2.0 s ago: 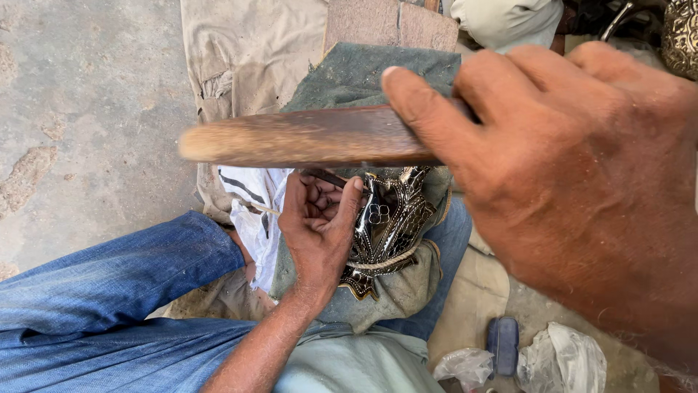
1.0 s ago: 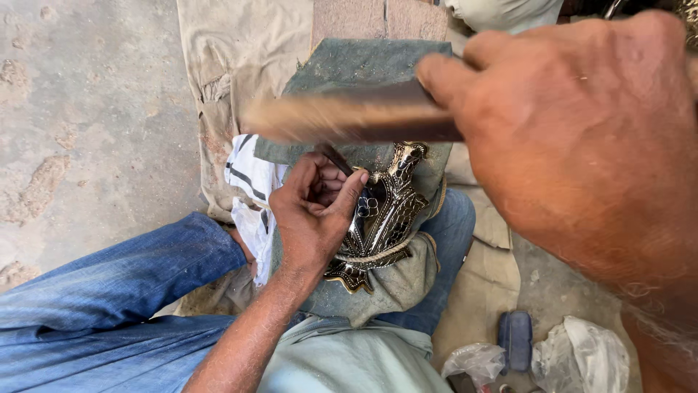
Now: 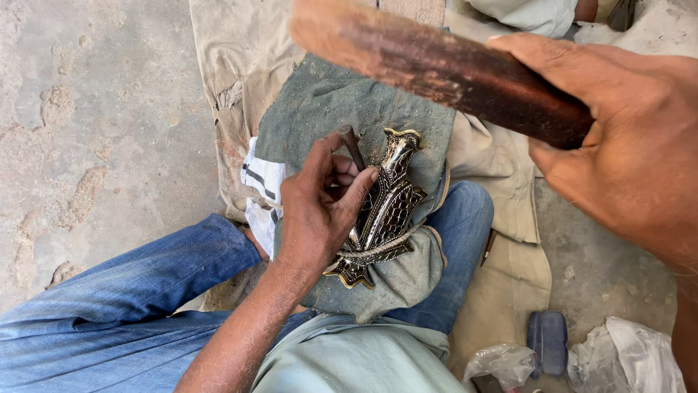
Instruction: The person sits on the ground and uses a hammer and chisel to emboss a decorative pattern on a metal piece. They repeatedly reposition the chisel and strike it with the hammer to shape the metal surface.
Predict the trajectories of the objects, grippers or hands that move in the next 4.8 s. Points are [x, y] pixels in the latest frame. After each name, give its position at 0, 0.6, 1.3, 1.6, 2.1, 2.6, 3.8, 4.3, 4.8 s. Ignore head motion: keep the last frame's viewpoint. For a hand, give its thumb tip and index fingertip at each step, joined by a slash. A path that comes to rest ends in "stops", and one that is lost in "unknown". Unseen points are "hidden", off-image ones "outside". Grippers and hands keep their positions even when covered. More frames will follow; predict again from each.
wooden mallet stick: [469, 79] [597, 74] [401, 41] [414, 70] [440, 48] [356, 62] [416, 97] [485, 111] [577, 216]
small metal chisel: [356, 153] [332, 144] [340, 149] [353, 148] [349, 147] [328, 158] [339, 154] [377, 150] [413, 190]
left hand: [374, 176]/[350, 139] [353, 166]/[334, 129] [357, 172]/[331, 132] [362, 173]/[345, 132] [363, 173]/[346, 134] [351, 169]/[328, 155] [359, 167]/[333, 139] [377, 176]/[375, 133] [397, 207]/[427, 177]
right hand: [534, 126]/[502, 40] [525, 146]/[557, 78] [444, 83]/[401, 12] [483, 116]/[444, 58] [480, 107]/[444, 54] [462, 101]/[409, 50] [484, 86]/[411, 46] [524, 166]/[505, 112] [514, 255]/[540, 233]

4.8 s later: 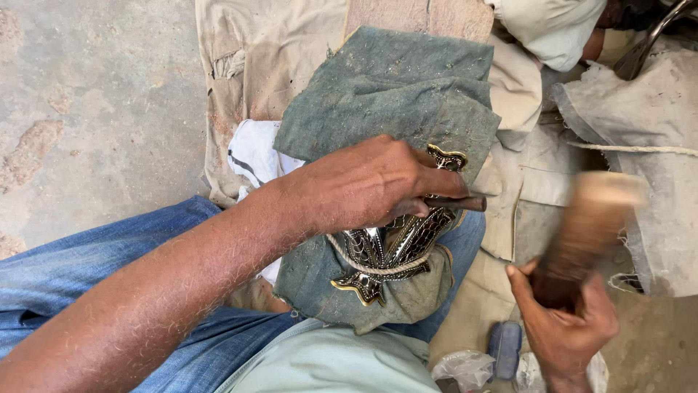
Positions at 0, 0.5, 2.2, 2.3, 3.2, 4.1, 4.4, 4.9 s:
wooden mallet stick: [578, 242] [553, 271] [505, 76] [493, 128] [479, 116] [514, 228] [515, 262] [623, 170]
small metal chisel: [449, 203] [453, 184] [359, 159] [361, 160] [392, 150] [449, 191] [450, 205] [416, 154]
left hand: [430, 218]/[465, 191] [430, 207]/[466, 180] [379, 178]/[358, 162] [381, 175]/[359, 163] [399, 181]/[386, 135] [427, 209]/[459, 180] [434, 200]/[480, 188] [410, 183]/[419, 136]
right hand: [513, 271]/[540, 253] [487, 270]/[515, 258] [598, 85]/[567, 48] [567, 134]/[535, 86] [547, 159]/[554, 127] [502, 266]/[517, 257] [477, 280]/[493, 270] [545, 233]/[574, 188]

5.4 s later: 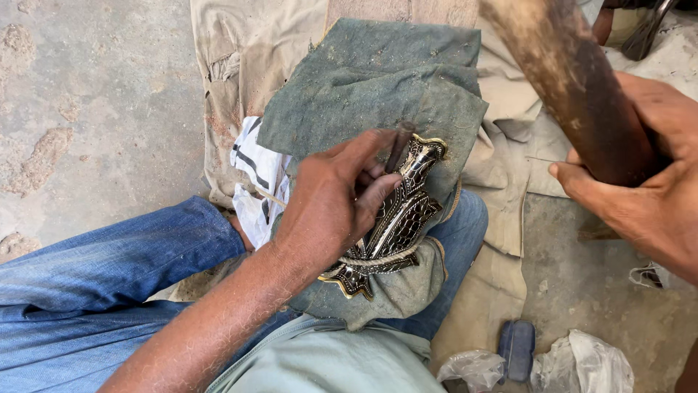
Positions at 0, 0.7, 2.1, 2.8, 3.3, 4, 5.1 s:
wooden mallet stick: [578, 93] [633, 94] [559, 301] [533, 332] [586, 210] [618, 112] [651, 196]
small metal chisel: [395, 155] [387, 150] [452, 226] [358, 144] [433, 162] [419, 161] [431, 174]
left hand: [397, 183]/[395, 141] [398, 179]/[383, 137] [434, 209]/[470, 216] [363, 179]/[366, 152] [418, 190]/[443, 141] [404, 189]/[421, 144] [415, 194]/[439, 152]
right hand: [553, 164]/[560, 86] [536, 159]/[560, 129] [480, 290]/[496, 295] [441, 305]/[453, 295] [520, 263]/[558, 232] [554, 198]/[570, 141] [584, 208]/[607, 171]

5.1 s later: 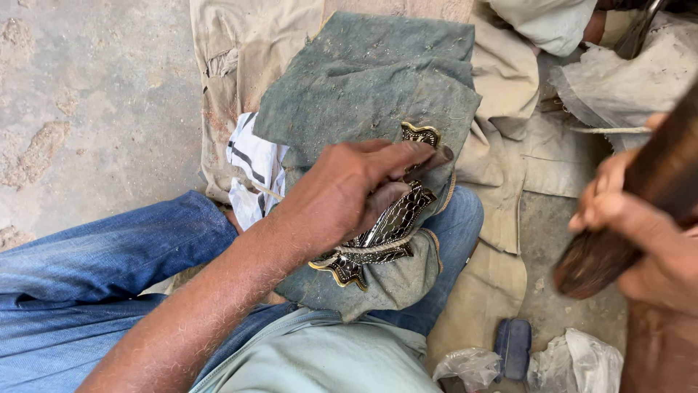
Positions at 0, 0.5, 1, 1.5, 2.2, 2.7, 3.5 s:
wooden mallet stick: [649, 186] [582, 204] [491, 273] [500, 329] [558, 211] [521, 164] [616, 140]
small metal chisel: [426, 166] [440, 176] [444, 215] [452, 214] [436, 168] [403, 158] [402, 165]
left hand: [411, 186]/[434, 144] [416, 193]/[452, 159] [423, 194]/[470, 205] [417, 183]/[463, 195] [415, 191]/[444, 154] [396, 184]/[405, 141] [396, 193]/[398, 155]
right hand: [581, 199]/[604, 162] [530, 269]/[546, 235] [460, 300]/[477, 292] [446, 299]/[473, 300] [493, 259]/[525, 231] [555, 191]/[569, 140] [547, 221]/[583, 180]

